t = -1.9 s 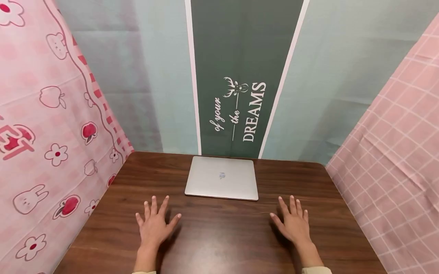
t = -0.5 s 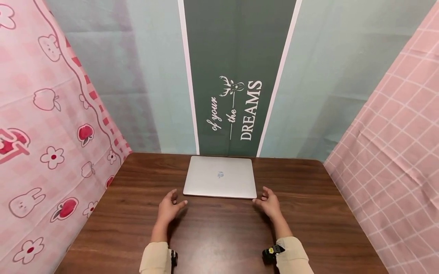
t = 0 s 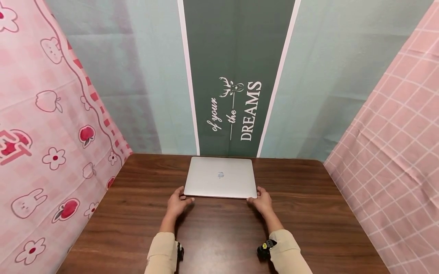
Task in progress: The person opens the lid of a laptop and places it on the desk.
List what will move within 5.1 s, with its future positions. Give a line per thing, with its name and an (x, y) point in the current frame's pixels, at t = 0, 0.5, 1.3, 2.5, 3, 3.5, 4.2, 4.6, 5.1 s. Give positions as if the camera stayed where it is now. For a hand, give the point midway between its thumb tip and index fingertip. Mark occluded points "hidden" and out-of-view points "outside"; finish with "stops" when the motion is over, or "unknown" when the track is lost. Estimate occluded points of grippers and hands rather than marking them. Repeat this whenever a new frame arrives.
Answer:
silver laptop: (221, 177) (221, 178) (222, 181) (222, 185) (223, 187) (225, 193) (228, 201) (229, 207) (229, 208)
left hand: (190, 195) (190, 196) (191, 198) (192, 204) (192, 206) (192, 213) (194, 222) (193, 229) (192, 232)
right hand: (259, 196) (258, 197) (259, 201) (260, 207) (260, 210) (264, 216) (269, 227) (272, 233) (271, 236)

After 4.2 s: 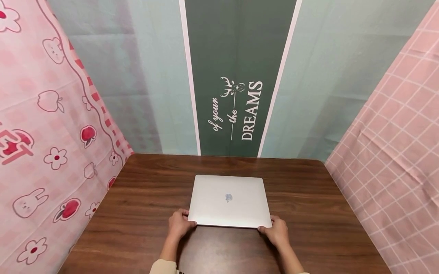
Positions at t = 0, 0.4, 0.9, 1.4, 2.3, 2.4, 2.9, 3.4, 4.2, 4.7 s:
left hand: (195, 222) (195, 228) (194, 232) (193, 226) stops
right hand: (270, 227) (273, 233) (273, 235) (264, 229) (234, 227) (233, 227) (230, 225) (228, 225) (234, 228) (233, 218)

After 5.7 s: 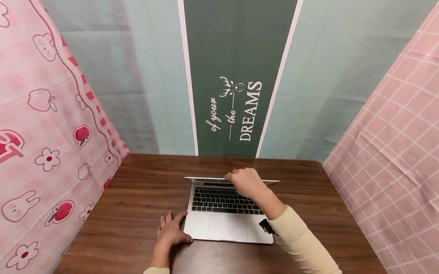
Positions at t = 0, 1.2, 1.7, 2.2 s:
silver laptop: (229, 207) (229, 195) (229, 193) (229, 192)
right hand: (235, 180) (232, 149) (233, 144) (232, 141)

